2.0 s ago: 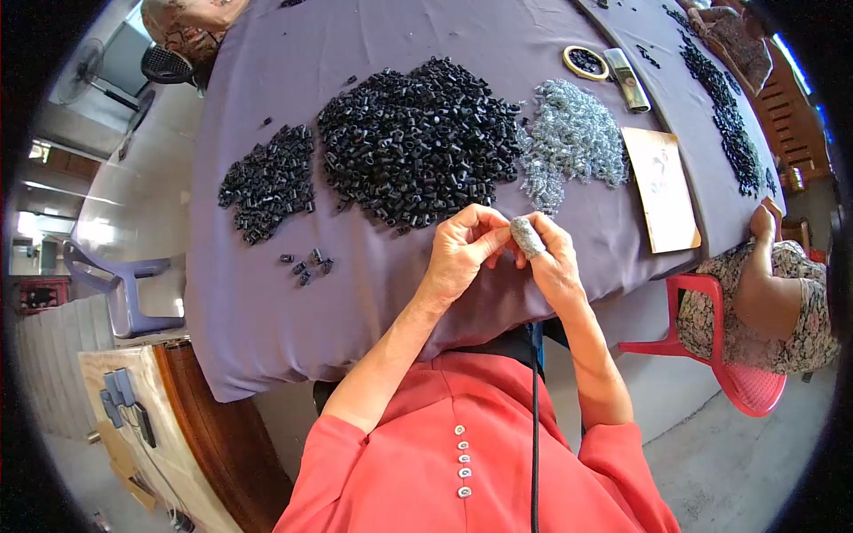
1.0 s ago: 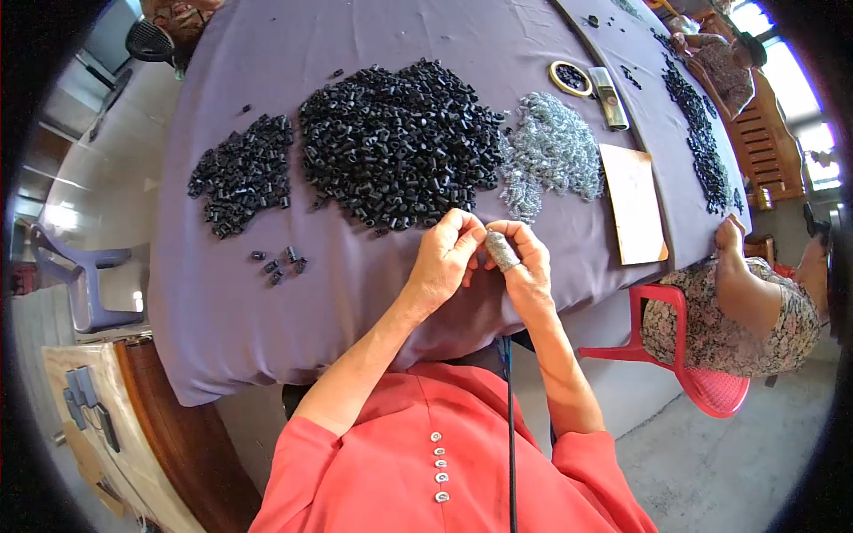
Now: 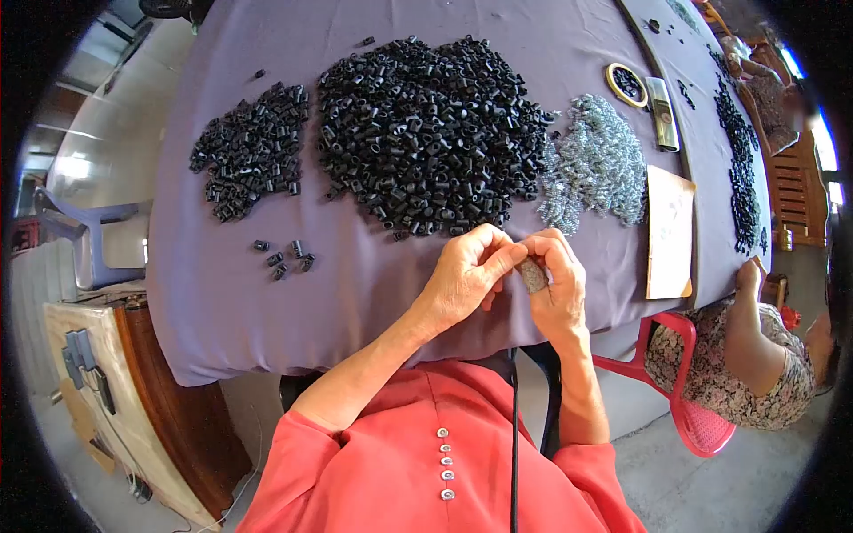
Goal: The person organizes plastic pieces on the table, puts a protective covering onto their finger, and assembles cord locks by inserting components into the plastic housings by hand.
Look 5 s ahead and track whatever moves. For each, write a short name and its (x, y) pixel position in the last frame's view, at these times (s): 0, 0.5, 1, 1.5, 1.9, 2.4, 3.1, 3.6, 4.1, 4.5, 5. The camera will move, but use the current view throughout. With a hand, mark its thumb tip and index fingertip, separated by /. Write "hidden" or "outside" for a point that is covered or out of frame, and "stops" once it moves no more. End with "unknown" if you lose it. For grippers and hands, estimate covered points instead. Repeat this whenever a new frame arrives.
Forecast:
left hand: (519, 249)/(513, 260) (509, 245)/(511, 259) (512, 249)/(512, 245) (517, 260)/(523, 258) (517, 258)/(514, 265) (518, 259)/(514, 266) (521, 261)/(518, 271) (525, 243)/(525, 259) (522, 239)/(522, 261) (522, 242)/(520, 258) (528, 253)/(530, 247)
right hand: (527, 265)/(523, 248) (514, 265)/(517, 250) (519, 275)/(518, 257) (523, 276)/(530, 259) (520, 275)/(530, 266) (533, 264)/(531, 254) (534, 278)/(534, 258) (539, 259)/(539, 250) (532, 252)/(536, 242) (535, 251)/(540, 241) (545, 253)/(547, 245)

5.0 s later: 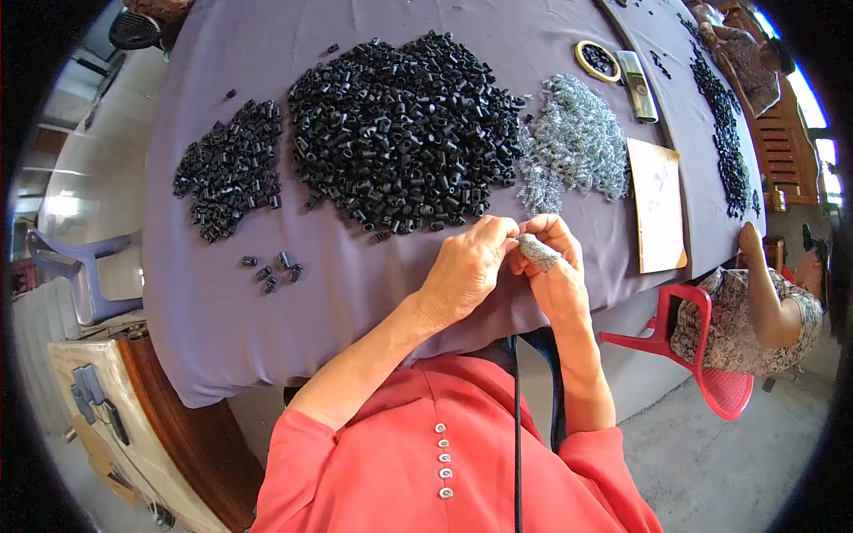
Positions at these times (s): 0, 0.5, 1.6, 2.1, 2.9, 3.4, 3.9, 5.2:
left hand: (510, 238)/(512, 232) (500, 222)/(499, 232) (420, 224)/(415, 217) (392, 208)/(393, 200) (402, 148)/(399, 139) (402, 168)/(401, 161) (432, 144)/(437, 130) (456, 139)/(453, 128)
right hand: (528, 237)/(529, 229) (516, 243)/(524, 229) (531, 247)/(530, 238) (529, 264)/(519, 246) (511, 243)/(507, 234) (512, 253)/(502, 236) (505, 246)/(496, 233) (510, 250)/(502, 235)

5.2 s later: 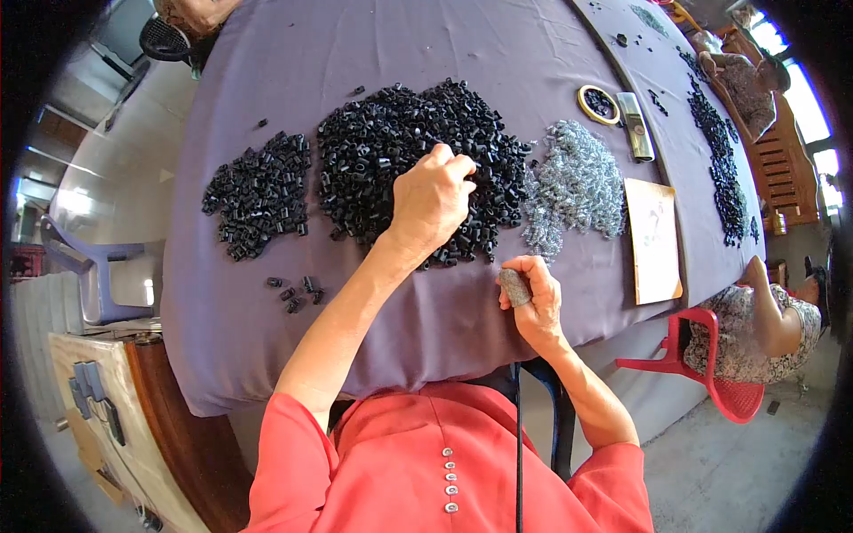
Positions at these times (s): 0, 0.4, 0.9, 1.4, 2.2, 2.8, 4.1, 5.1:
left hand: (469, 183)/(467, 173) (445, 181)/(449, 171) (464, 196)/(462, 192) (461, 216)/(460, 212) (468, 204)/(464, 191) (447, 201)/(448, 196) (453, 216)/(448, 212) (430, 297)/(426, 292)

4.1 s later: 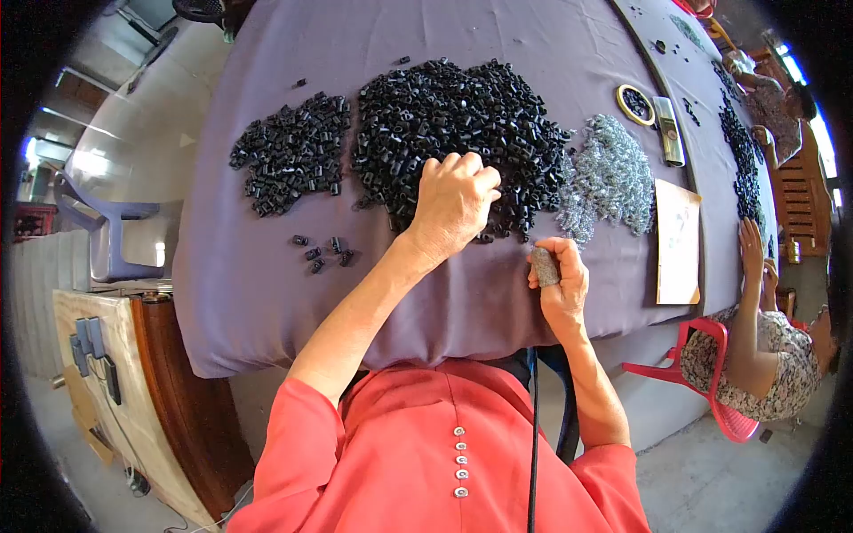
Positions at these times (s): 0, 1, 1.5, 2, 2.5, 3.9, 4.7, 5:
black plastic cord lock housing: hidden (464, 261) (470, 253) (477, 245) (484, 237) (480, 262) (493, 249) (486, 238)
left hand: (494, 190)/(489, 186) (464, 269)/(461, 263) (472, 210)/(467, 201) (487, 247)/(486, 237) (479, 239)/(484, 236) (473, 262)/(474, 256) (485, 244)/(485, 240) (479, 236)/(480, 231)
right hand: (544, 264)/(539, 248) (544, 264)/(536, 248) (546, 269)/(540, 250) (543, 270)/(538, 249) (526, 258)/(519, 244) (501, 280)/(494, 263) (519, 273)/(515, 254) (510, 244)/(503, 221)

